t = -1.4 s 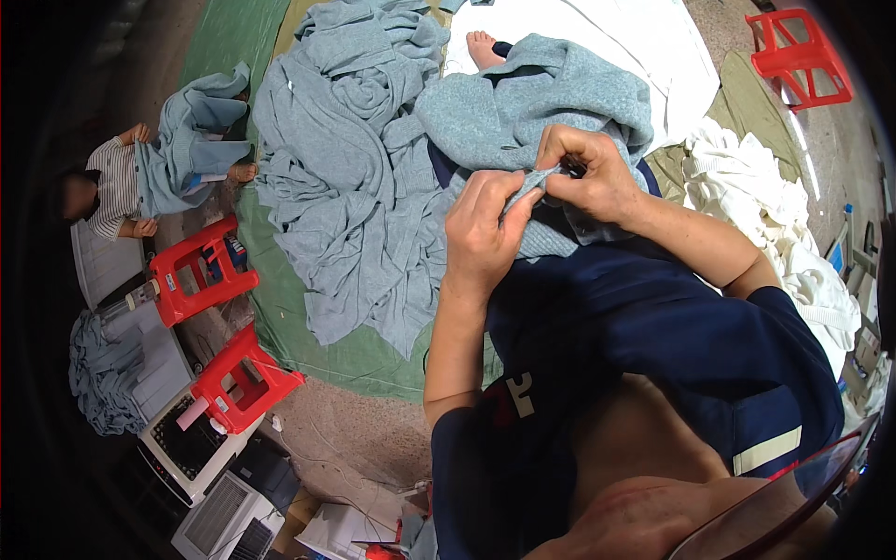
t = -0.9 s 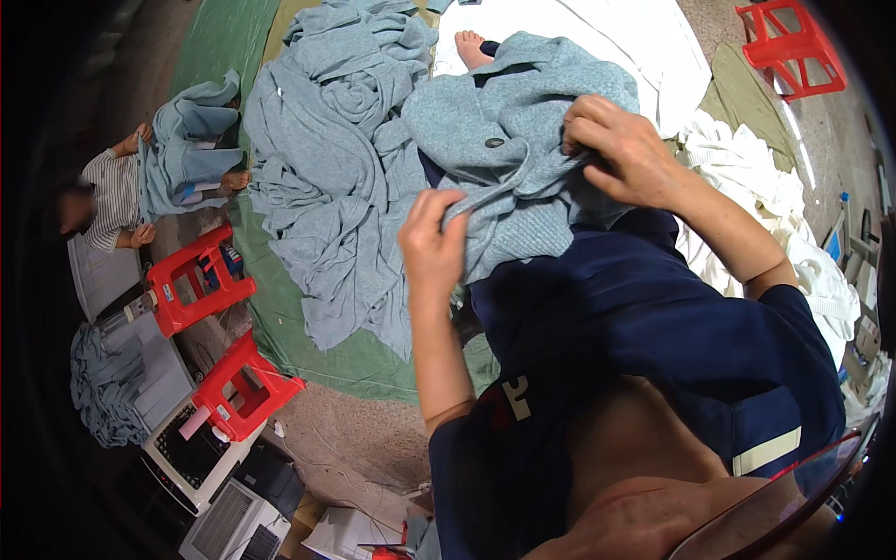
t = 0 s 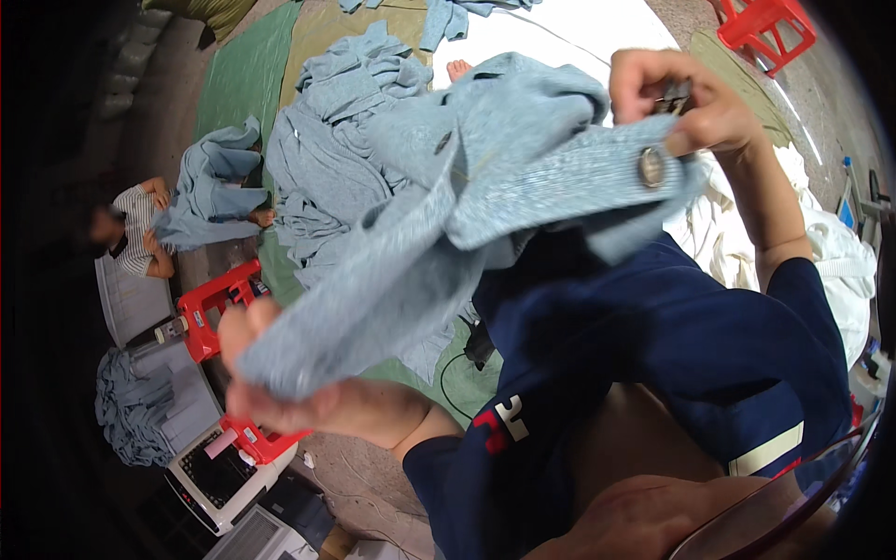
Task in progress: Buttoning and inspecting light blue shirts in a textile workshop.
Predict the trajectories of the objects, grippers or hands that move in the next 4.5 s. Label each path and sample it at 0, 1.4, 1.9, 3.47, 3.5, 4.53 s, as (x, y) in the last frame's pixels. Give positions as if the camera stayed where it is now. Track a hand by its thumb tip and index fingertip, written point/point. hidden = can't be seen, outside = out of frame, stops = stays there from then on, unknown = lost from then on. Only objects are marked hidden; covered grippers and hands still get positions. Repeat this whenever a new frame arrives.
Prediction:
light blue knit cardigan: (483, 182) (516, 108) (496, 104) (489, 97) (489, 98) (511, 111)
small black thread snips: (673, 98) hidden (498, 173) (511, 185) (511, 186) (522, 196)
left hand: (220, 401)/(255, 334) (495, 188)/(485, 173) (475, 188)/(458, 177) (450, 179)/(447, 169) (450, 178)/(446, 169) (461, 203)/(449, 198)
right hand: (676, 159)/(621, 117) (525, 185)/(512, 173) (486, 188)/(477, 162) (490, 170)/(479, 160) (488, 170)/(479, 160) (517, 200)/(508, 184)

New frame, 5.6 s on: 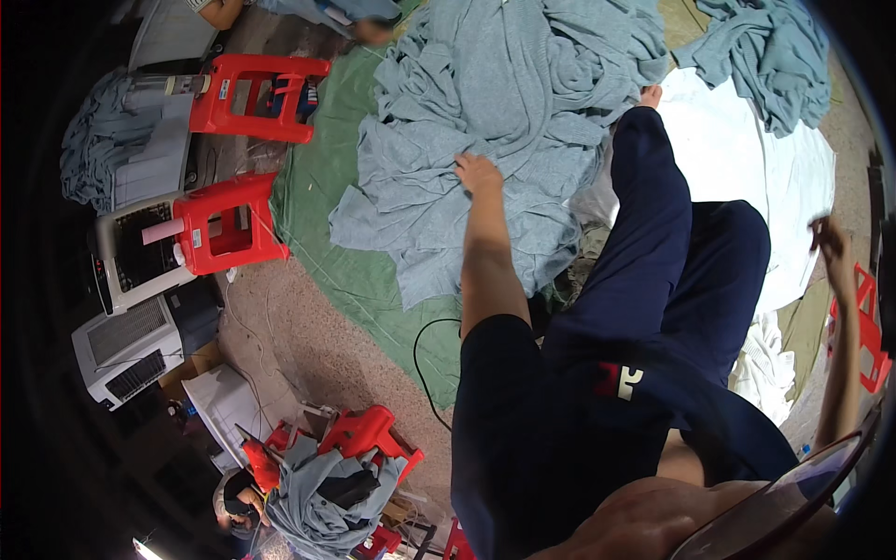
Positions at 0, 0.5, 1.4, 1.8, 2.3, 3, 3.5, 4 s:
light blue knit cardigan: (504, 196) (498, 170) (615, 232) (703, 180) (762, 112) (394, 152) (474, 477) (465, 524)
left hand: (527, 158)/(518, 145) (503, 160)/(503, 155) (580, 252)/(588, 232) (452, 92)/(453, 80) outside unknown
right hand: (865, 282)/(864, 266) (812, 316)/(810, 305) (840, 330)/(842, 303) unknown

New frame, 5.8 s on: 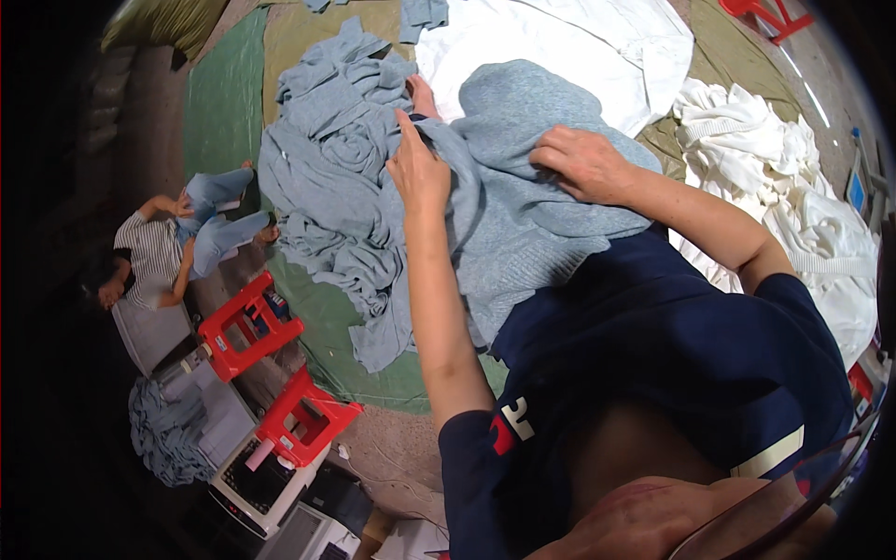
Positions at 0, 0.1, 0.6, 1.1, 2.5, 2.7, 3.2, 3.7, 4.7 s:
light blue knit cardigan: (532, 196) (523, 197) (516, 199) (500, 197) (494, 229) (481, 231) (495, 184) (484, 175) (504, 208)
small black thread snips: hidden (553, 174) hidden hidden (529, 112) (542, 160) (532, 249) (521, 218) (578, 176)
left hand: (415, 149)/(390, 124) (419, 175)/(390, 148) (438, 244)/(407, 234) (430, 225)/(416, 230) (419, 259)/(415, 252) (422, 266)/(412, 255) (500, 254)/(474, 239) (492, 241)/(474, 233) (425, 276)/(417, 276)
right hand: (558, 179)/(537, 161) (573, 172)/(548, 155) (564, 178)/(539, 163) (579, 163)/(552, 150) (513, 121)/(507, 121) (517, 160)/(497, 154) (508, 246)/(499, 240) (504, 224)/(504, 217) (574, 181)/(565, 172)

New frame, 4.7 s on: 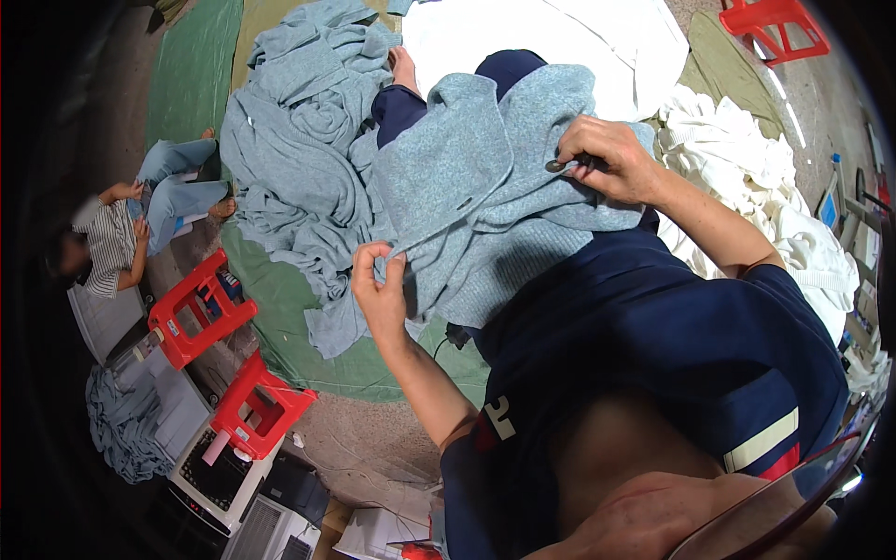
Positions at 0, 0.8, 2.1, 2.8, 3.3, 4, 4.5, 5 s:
light blue knit cardigan: (497, 189) (492, 170) (475, 155) (461, 171) (485, 182) (491, 156) (471, 159) (471, 167)
small black thread snips: (581, 164) (554, 232) (530, 219) (499, 184) (576, 170) (569, 238) (515, 208) (503, 208)
left hand: (401, 258)/(391, 258) (520, 240)/(498, 208) (457, 202)/(458, 197) (465, 221)/(461, 218) (407, 262)/(402, 256) (499, 209)/(490, 197) (495, 240)/(485, 226) (451, 201)/(445, 196)
right hand: (575, 169)/(569, 159) (525, 224)/(522, 209) (508, 208)/(504, 200) (484, 210)/(488, 192) (579, 167)/(556, 156) (537, 221)/(529, 204) (506, 235)/(492, 208) (510, 208)/(506, 192)

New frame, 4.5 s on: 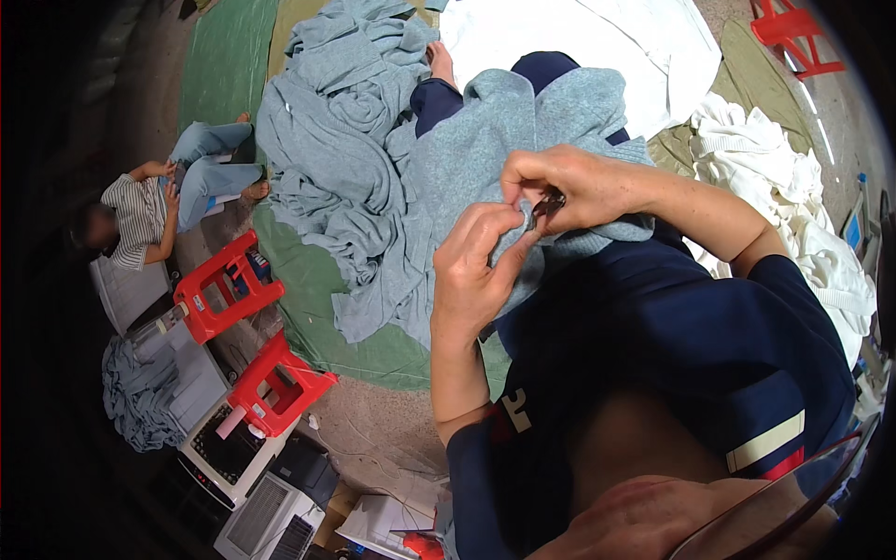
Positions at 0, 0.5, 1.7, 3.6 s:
light blue knit cardigan: (507, 154) (506, 162) (522, 179) (499, 172)
left hand: (527, 234)/(517, 220) (485, 194)/(480, 188) (431, 247)/(427, 231) (532, 245)/(515, 237)
right hand: (538, 230)/(525, 202) (542, 204)/(539, 188) (582, 211)/(568, 198) (540, 239)/(541, 216)

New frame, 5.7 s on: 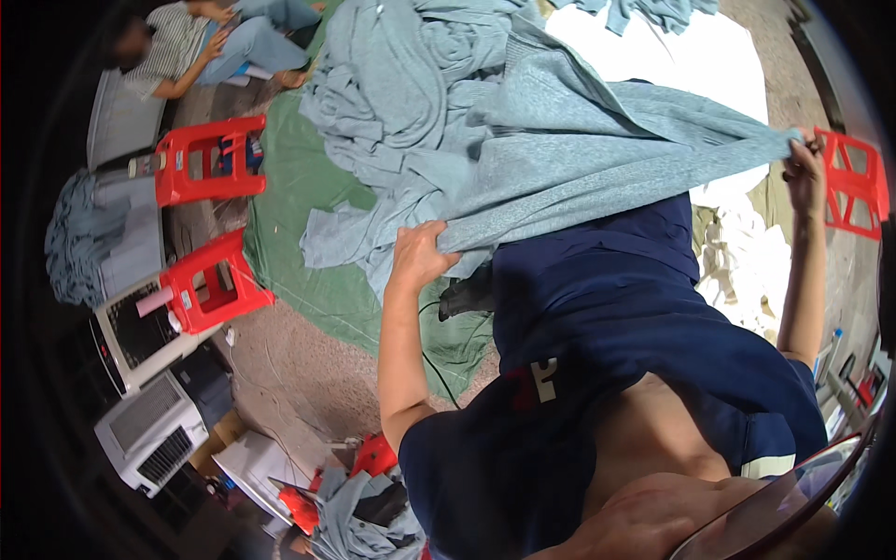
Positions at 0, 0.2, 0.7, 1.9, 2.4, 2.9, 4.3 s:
light blue knit cardigan: (574, 154) (581, 154) (595, 140) (594, 168) (580, 168) (585, 164) (594, 157)
small black thread snips: hidden hidden hidden (662, 197) hidden hidden (569, 217)
left hand: (458, 251)/(448, 234) (460, 239)/(453, 233) (557, 214)/(549, 204) (502, 238)/(503, 221) (487, 256)/(492, 235) (512, 241)/(514, 220) (547, 228)/(549, 209)
right hand: (792, 139)/(790, 130) (737, 173)/(737, 170) (631, 191)/(624, 171) (670, 201)/(660, 183) (695, 181)/(691, 172) (726, 166)/(724, 161) (578, 225)/(583, 205)

